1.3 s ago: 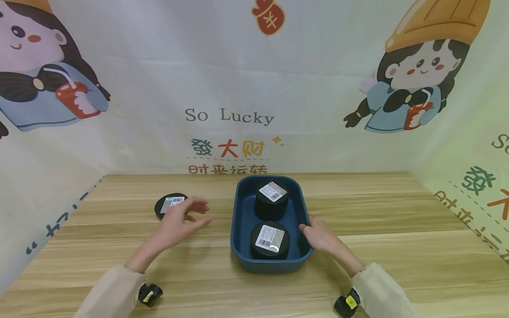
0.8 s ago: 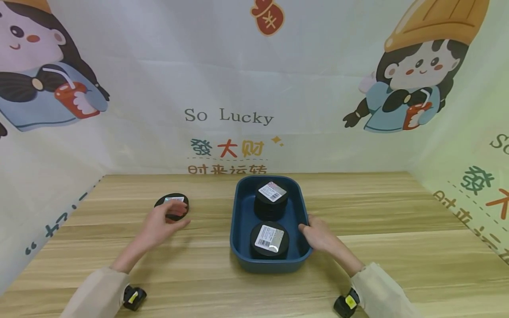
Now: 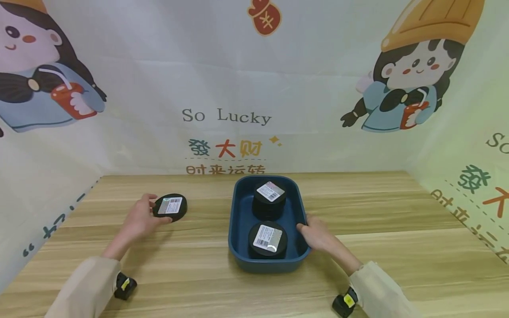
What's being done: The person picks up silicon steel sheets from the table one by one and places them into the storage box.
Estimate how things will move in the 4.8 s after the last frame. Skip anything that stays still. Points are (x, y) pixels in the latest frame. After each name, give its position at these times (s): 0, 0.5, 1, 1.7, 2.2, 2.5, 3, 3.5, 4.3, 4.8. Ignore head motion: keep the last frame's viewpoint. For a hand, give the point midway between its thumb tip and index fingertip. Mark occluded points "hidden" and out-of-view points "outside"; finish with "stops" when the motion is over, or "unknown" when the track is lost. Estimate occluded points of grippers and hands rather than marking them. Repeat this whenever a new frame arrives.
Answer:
black round sheet stack with white label: (170, 207) (170, 207) (171, 206) (172, 206) (173, 207) (172, 208) (169, 204) (172, 195) (179, 192) (197, 196)
left hand: (165, 205) (165, 208) (166, 208) (168, 209) (170, 207) (169, 209) (167, 202) (171, 194) (179, 190) (197, 194)

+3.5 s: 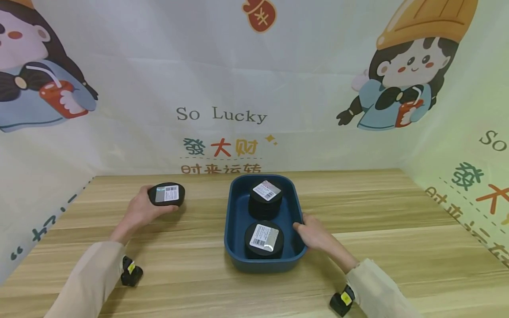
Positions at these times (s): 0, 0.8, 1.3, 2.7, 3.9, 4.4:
black round sheet stack with white label: (166, 195) (174, 193) (193, 196) (240, 211) (259, 228) (262, 231)
left hand: (166, 194) (174, 191) (192, 194) (237, 208) (254, 222) (256, 225)

